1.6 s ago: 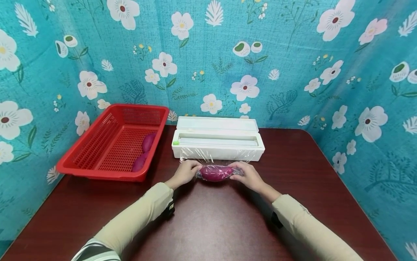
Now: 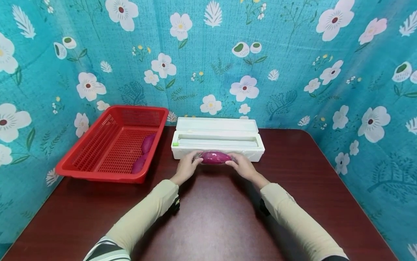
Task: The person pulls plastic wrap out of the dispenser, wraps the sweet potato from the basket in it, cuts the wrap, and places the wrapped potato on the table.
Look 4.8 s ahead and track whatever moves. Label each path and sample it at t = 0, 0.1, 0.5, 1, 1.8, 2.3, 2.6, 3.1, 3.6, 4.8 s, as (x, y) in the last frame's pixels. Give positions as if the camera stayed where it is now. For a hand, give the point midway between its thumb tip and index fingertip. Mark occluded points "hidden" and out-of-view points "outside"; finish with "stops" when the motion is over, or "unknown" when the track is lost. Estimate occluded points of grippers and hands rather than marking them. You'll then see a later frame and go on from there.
purple sweet potato: (215, 157) (215, 156) (215, 156) (214, 155) (213, 161) (212, 164) (210, 165) stops
sheet of clear plastic wrap: (215, 156) (215, 155) (215, 155) (213, 154) (212, 159) (211, 164) (207, 165) (207, 165) (207, 166) (208, 162)
left hand: (206, 155) (207, 155) (206, 157) (207, 156) (205, 161) (204, 161) (189, 150) (183, 150) (187, 149) (180, 144)
right hand: (229, 160) (229, 159) (230, 157) (230, 159) (229, 162) (229, 163) (227, 161) (226, 162) (227, 161) (207, 149)

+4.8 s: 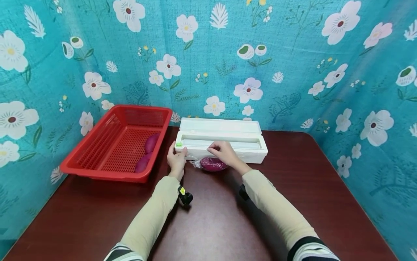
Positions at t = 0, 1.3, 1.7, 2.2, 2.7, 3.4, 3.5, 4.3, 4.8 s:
green slide cutter: (179, 145) hidden hidden hidden (181, 144) (181, 144) (182, 144) (192, 145) (196, 145)
right hand: (211, 150) (180, 144) (181, 144) (182, 144) (184, 144) (186, 145) (187, 145) (197, 146) (201, 146)

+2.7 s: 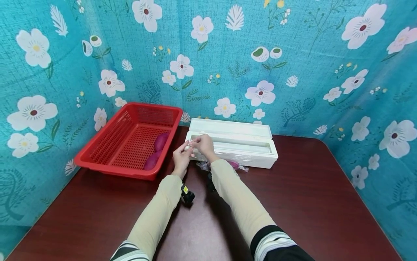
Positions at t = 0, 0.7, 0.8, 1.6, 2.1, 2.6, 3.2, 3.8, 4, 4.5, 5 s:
green slide cutter: (191, 144) (191, 144) (191, 144) (202, 146) (206, 146) (213, 147) (229, 148) (230, 148) (231, 149) (255, 151) (257, 153)
right hand: (194, 144) (196, 146) (196, 146) (206, 147) (210, 147) (218, 147) (234, 149) (235, 150) (236, 150) (259, 153) (263, 155)

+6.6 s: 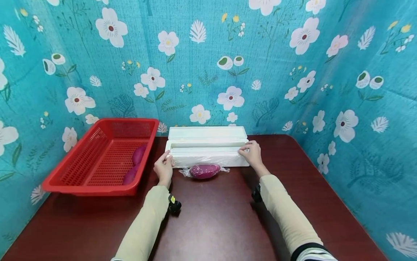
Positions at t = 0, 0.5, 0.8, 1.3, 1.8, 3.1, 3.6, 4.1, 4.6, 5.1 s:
purple sweet potato: (205, 171) (205, 171) (205, 171) (205, 171) (196, 170) (201, 176) (203, 178) stops
sheet of clear plastic wrap: (205, 170) (205, 170) (205, 170) (205, 170) (198, 168) (202, 174) (203, 176) (204, 177) stops
left hand: (173, 153) (173, 153) (172, 152) (167, 151) (186, 166) (194, 178) (197, 178) (197, 175) (198, 183) (198, 179)
right hand: (244, 150) (251, 149) (246, 148) (244, 148) (232, 161) (215, 175) (218, 176) (218, 178) (220, 179) (222, 180)

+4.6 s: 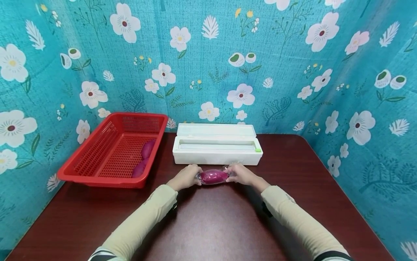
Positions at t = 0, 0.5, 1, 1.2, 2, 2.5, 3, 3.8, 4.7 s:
purple sweet potato: (214, 177) (214, 176) (214, 174) (214, 175) (215, 176) (216, 172) (216, 171) (230, 163) (277, 146)
sheet of clear plastic wrap: (214, 176) (214, 176) (214, 174) (214, 175) (215, 176) (216, 172) (216, 171) (232, 163) (278, 147)
left hand: (205, 180) (205, 176) (208, 174) (207, 178) (207, 177) (205, 176) (205, 176) (204, 165) (204, 173)
right hand: (228, 178) (229, 178) (231, 176) (231, 178) (230, 176) (238, 176) (231, 169) (245, 167) (287, 153)

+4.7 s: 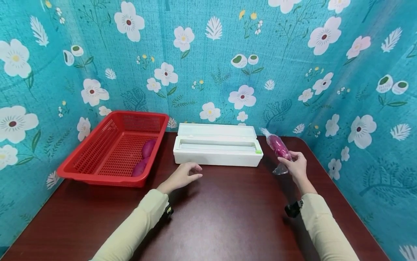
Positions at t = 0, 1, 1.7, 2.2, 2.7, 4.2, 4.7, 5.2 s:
purple sweet potato: (279, 148) (278, 164) stops
sheet of clear plastic wrap: (279, 149) (278, 164) (279, 160) stops
left hand: (205, 173) (204, 179) (198, 165) (196, 154) (193, 150) (188, 148) (187, 144) (187, 142)
right hand: (288, 154) (288, 168) (283, 157) (257, 147) (250, 149) (252, 152) (252, 147) (251, 141)

